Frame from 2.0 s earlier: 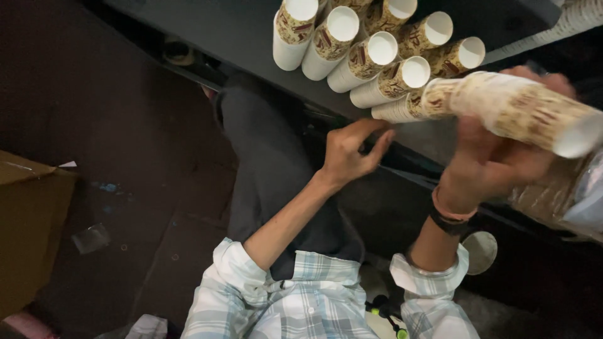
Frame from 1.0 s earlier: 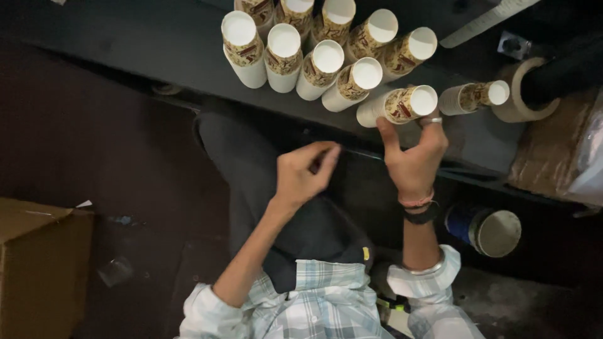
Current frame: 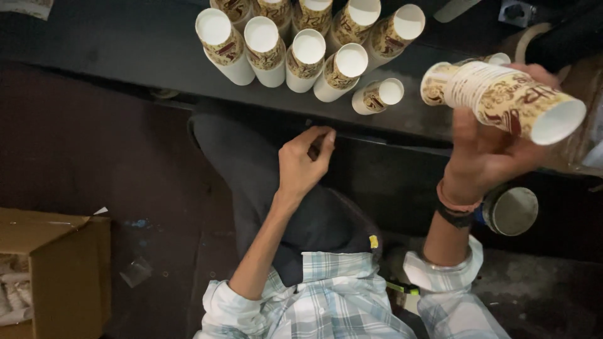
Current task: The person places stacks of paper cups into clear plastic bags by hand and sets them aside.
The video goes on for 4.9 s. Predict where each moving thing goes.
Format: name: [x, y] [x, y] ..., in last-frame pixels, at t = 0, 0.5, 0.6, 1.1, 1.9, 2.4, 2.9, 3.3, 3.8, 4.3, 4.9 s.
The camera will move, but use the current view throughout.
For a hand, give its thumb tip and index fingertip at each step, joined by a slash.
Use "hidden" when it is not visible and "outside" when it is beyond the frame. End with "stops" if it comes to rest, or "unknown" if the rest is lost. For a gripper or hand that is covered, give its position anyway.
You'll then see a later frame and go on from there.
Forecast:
stack of paper cups: [504, 100] [407, 109] [410, 108] [457, 110] [376, 92] stops
bundle of clear plastic bags: hidden hidden hidden hidden outside outside outside outside outside [598, 146] outside
left hand: [332, 135]/[332, 130] [335, 137]/[333, 131] [335, 138]/[334, 132] [337, 140]/[335, 133] [346, 146]/[344, 139] [346, 146]/[345, 138] [343, 149]/[343, 140] stops
right hand: [451, 113]/[528, 87] [380, 121]/[416, 103] [380, 121]/[425, 93] [409, 110]/[447, 82] outside outside outside outside [598, 127]/outside [599, 129]/outside outside

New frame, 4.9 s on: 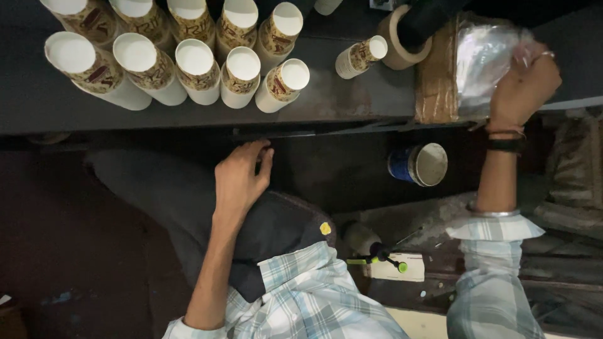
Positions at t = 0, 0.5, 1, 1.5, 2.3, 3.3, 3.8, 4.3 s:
bundle of clear plastic bags: [488, 64] [501, 111] [255, 191] [201, 196] [203, 234] [213, 230] [224, 216] [201, 215]
clear plastic bag: hidden hidden hidden hidden hidden hidden [244, 201] [183, 287]
left hand: [269, 152]/[265, 144] [294, 166]/[287, 146] [286, 221]/[233, 173] [231, 207]/[215, 185] [177, 210]/[193, 192] [226, 213]/[228, 202] [238, 208]/[239, 211] [200, 186]/[219, 181]
right hand: [523, 54]/[521, 50] [541, 97]/[536, 105] [291, 147]/[252, 134] [271, 180]/[219, 143] [219, 244]/[219, 246] [208, 186]/[192, 162] [232, 162]/[235, 163] [235, 169]/[220, 178]

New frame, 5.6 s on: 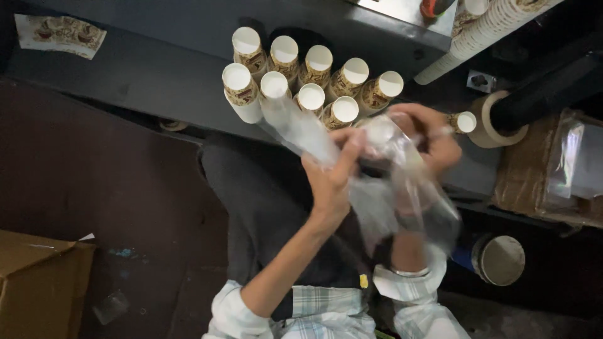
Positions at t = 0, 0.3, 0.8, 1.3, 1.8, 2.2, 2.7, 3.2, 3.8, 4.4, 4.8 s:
stack of paper cups: [379, 137] [358, 183] [278, 309] [261, 286] hidden hidden hidden hidden hidden hidden hidden
stack of paper cups: [339, 115] [339, 115] [339, 115] [339, 115] [339, 115] [339, 115] [339, 115] [339, 115] [339, 115] [339, 115] [329, 185]
bundle of clear plastic bags: [330, 160] [327, 200] [249, 231] [221, 261] [219, 240] [269, 224] [263, 224] [253, 221] [265, 223] [284, 145] [306, 194]
clear plastic bag: [413, 184] [362, 188] [280, 299] [261, 286] hidden hidden hidden hidden hidden hidden hidden
clear plastic bag: hidden hidden hidden hidden hidden hidden [292, 213] [231, 233] [247, 242] [345, 88] [329, 188]
left hand: [357, 141]/[359, 138] [332, 170]/[334, 170] [280, 240]/[279, 234] [241, 262]/[239, 243] [214, 245]/[197, 219] [278, 239]/[272, 223] [270, 227]/[279, 222] [273, 216]/[277, 207] [282, 229]/[284, 231] [316, 147]/[319, 141] [309, 168]/[313, 168]
right hand: [396, 122]/[400, 119] [357, 163]/[362, 151] [287, 270]/[279, 280] [251, 245]/[241, 223] [234, 250]/[227, 227] [282, 221]/[288, 209] [304, 196]/[304, 200] [283, 207]/[269, 199] [291, 235]/[294, 242] [363, 115]/[364, 109] [335, 147]/[332, 146]

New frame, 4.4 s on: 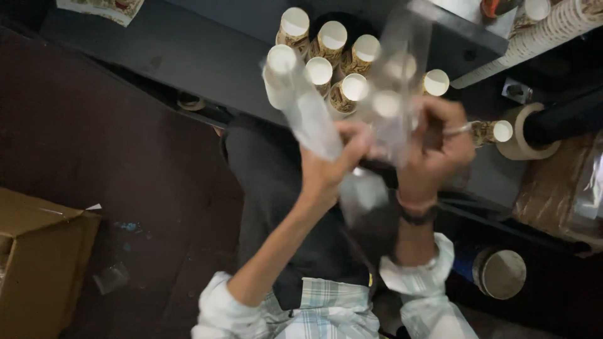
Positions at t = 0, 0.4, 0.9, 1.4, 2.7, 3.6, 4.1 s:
stack of paper cups: [380, 111] [353, 182] [293, 260] [106, 296] hidden hidden hidden
bundle of clear plastic bags: [322, 137] [328, 189] [275, 218] [121, 311] [304, 254] [309, 268] [308, 249]
clear plastic bag: [396, 85] [354, 185] [294, 254] [106, 296] hidden hidden hidden
left hand: [356, 142]/[358, 137] [335, 163]/[339, 163] [298, 234]/[298, 224] [257, 244]/[258, 226] [305, 234]/[323, 218] [312, 271]/[316, 263] [313, 252]/[326, 246]
right hand: [411, 114]/[414, 108] [368, 144]/[364, 143] [321, 213]/[311, 220] [305, 215]/[297, 188] [310, 211]/[317, 168] [328, 229]/[318, 223] [310, 219]/[312, 208]

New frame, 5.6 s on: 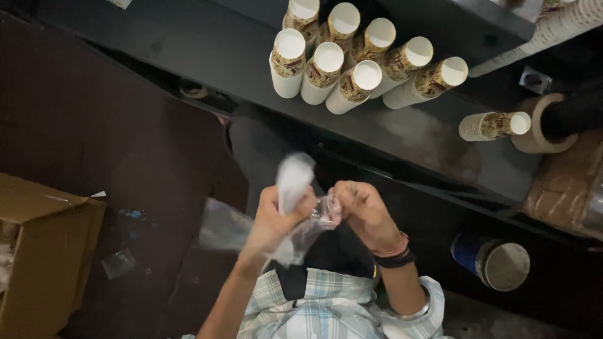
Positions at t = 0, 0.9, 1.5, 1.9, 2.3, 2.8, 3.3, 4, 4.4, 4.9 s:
stack of paper cups: [354, 88] [354, 88] [286, 239] [295, 248] [294, 258] hidden hidden hidden hidden hidden
bundle of clear plastic bags: [293, 193] [315, 133] [302, 182] [266, 224] [261, 228] [168, 236] [281, 199] [281, 186] [285, 196] [317, 191]
clear plastic bag: [264, 231] [385, 87] [281, 242] [292, 242] [292, 259] hidden hidden hidden hidden hidden
clear plastic bag: hidden hidden hidden hidden hidden hidden [319, 185] [317, 263] [292, 148] [299, 188]
left hand: [313, 203]/[312, 204] [330, 96]/[335, 95] [322, 174]/[323, 177] [294, 222]/[293, 210] [272, 232]/[277, 220] [165, 213]/[164, 195] [311, 214]/[309, 205] [300, 195]/[308, 187] [307, 192]/[311, 189] [343, 195]/[342, 189]
right hand: [342, 196]/[337, 210] [380, 89]/[385, 80] [349, 230]/[318, 219] [313, 205]/[297, 216] [297, 218]/[290, 200] [289, 198]/[284, 185] [330, 193]/[333, 201] [351, 194]/[345, 193] [341, 178]/[329, 176] [365, 180]/[357, 194]

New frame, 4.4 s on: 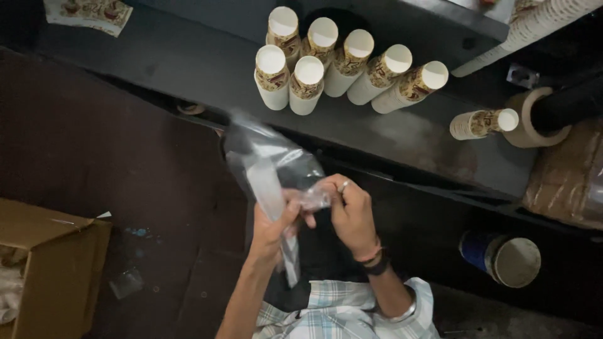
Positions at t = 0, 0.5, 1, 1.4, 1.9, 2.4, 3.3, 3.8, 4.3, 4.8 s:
short stack of paper cups: [483, 123] [483, 123] [483, 123] [483, 123] [483, 123] [483, 123] [483, 123] outside outside [511, 50]
stack of paper cups: [412, 88] [412, 88] [412, 88] [412, 88] [386, 145] [303, 280] hidden hidden hidden hidden
bundle of clear plastic bags: [273, 207] [306, 201] [334, 224] [347, 168] [337, 178] [290, 216] [266, 216] [252, 216] [293, 204] [293, 200]
clear plastic bag: [278, 160] [288, 198] [348, 216] [393, 211] [381, 132] [308, 270] hidden hidden hidden hidden
tall stack of paper cups: hidden hidden hidden hidden hidden hidden hidden hidden [593, 38] [431, 98]
left hand: [295, 202]/[299, 199] [332, 202]/[331, 197] [343, 225]/[340, 226] [381, 173]/[384, 172] [352, 152]/[351, 153] [314, 223]/[312, 222] unknown
right hand: [327, 186]/[317, 185] [352, 187]/[346, 201] [346, 236]/[341, 237] [423, 163]/[424, 159] [379, 149]/[384, 132] [318, 273]/[304, 268] [467, 128]/[512, 117] outside [529, 47]/[600, 37] [400, 124]/[428, 86]

